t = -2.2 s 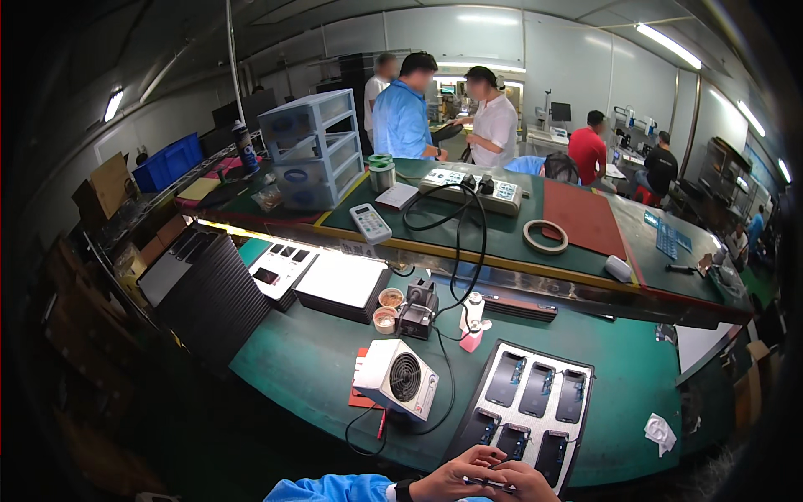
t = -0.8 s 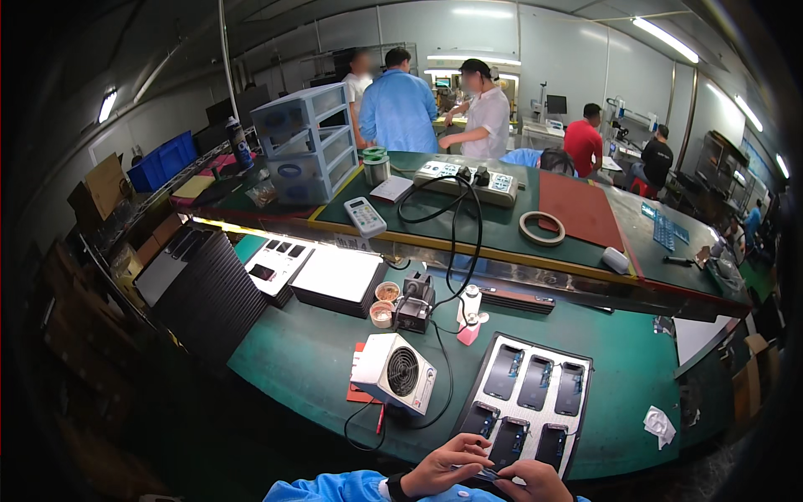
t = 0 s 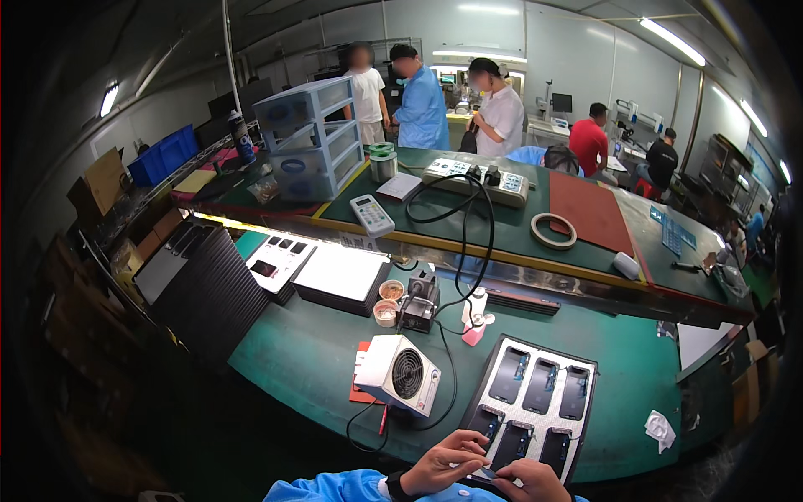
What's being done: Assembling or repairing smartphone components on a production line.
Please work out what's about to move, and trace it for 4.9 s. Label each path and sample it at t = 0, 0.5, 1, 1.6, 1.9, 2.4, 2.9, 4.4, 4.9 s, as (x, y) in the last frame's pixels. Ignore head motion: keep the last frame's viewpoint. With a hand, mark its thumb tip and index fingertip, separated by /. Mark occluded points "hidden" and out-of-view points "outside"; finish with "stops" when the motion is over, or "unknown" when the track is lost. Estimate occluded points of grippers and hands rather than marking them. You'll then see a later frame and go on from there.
thin metal pry tool: (489, 473) (489, 475) (490, 478) (499, 483) (515, 442) (536, 391) (301, 417) hidden hidden
left hand: (477, 466)/(489, 462) (476, 470)/(486, 461) (478, 474)/(486, 466) (485, 471)/(493, 467) (500, 429)/(510, 421) (517, 382)/(526, 373) (288, 413)/(290, 410) (588, 446)/(591, 440) unknown
right hand: (499, 484)/(500, 478) (497, 487)/(498, 480) (499, 489)/(500, 482) (508, 488)/(509, 480) (553, 450)/(559, 438) (555, 409)/(562, 394) (635, 454)/(637, 452) (631, 468)/(637, 459) unknown

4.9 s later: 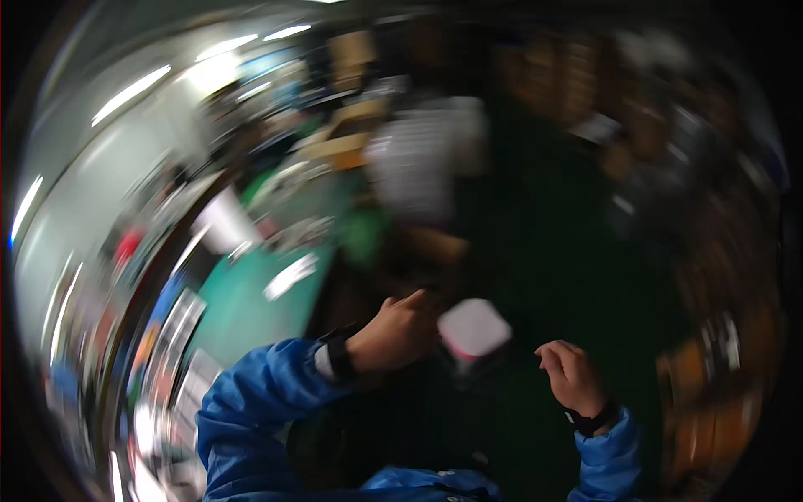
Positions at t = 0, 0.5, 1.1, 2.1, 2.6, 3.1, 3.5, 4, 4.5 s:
thin metal pry tool: hidden hidden hidden hidden hidden (245, 392) (242, 375) stops
left hand: (439, 340)/(440, 336) (678, 453)/(682, 449) (676, 465)/(677, 463) (338, 490)/(342, 485) (275, 459)/(272, 448) (228, 472)/(222, 468) (222, 485)/(215, 487) (227, 469)/(225, 465) (232, 466)/(225, 460)

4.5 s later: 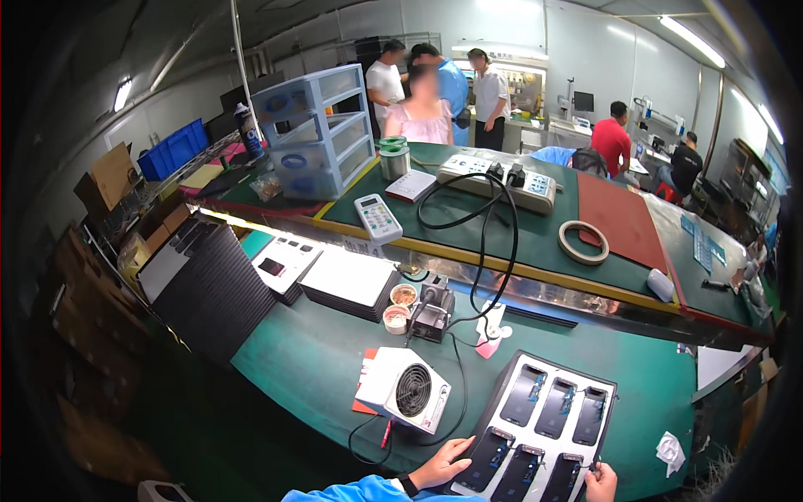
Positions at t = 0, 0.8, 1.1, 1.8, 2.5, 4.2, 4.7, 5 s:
thin metal pry tool: (593, 467) (593, 464) (593, 466) (591, 465) (586, 468) hidden hidden (780, 277)

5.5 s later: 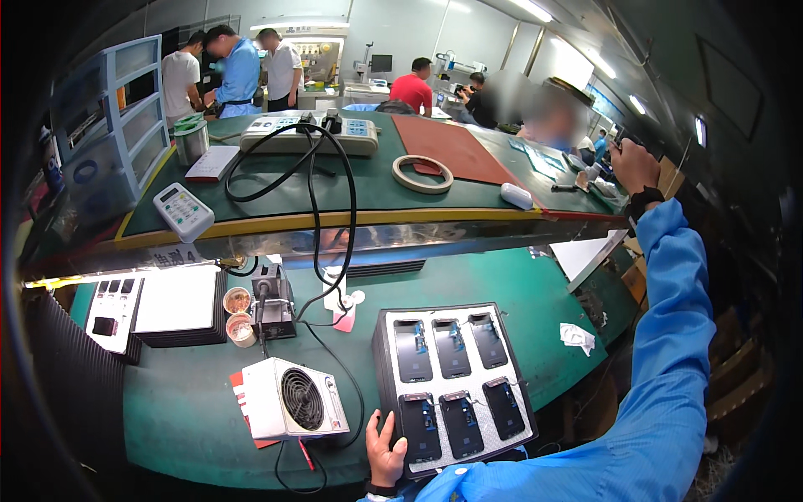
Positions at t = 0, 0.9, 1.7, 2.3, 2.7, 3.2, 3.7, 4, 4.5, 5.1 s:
thin metal pry tool: (615, 142) hidden hidden hidden hidden hidden hidden hidden (512, 412) (518, 408)
right hand: (613, 146)/(624, 151) (674, 262)/(669, 265) (661, 261)/(659, 265) (662, 265)/(660, 269) (660, 264)/(659, 269) (663, 266)/(662, 271) (606, 318)/(603, 322) (548, 385)/(548, 383) (505, 419)/(519, 420) (510, 412)/(521, 418)

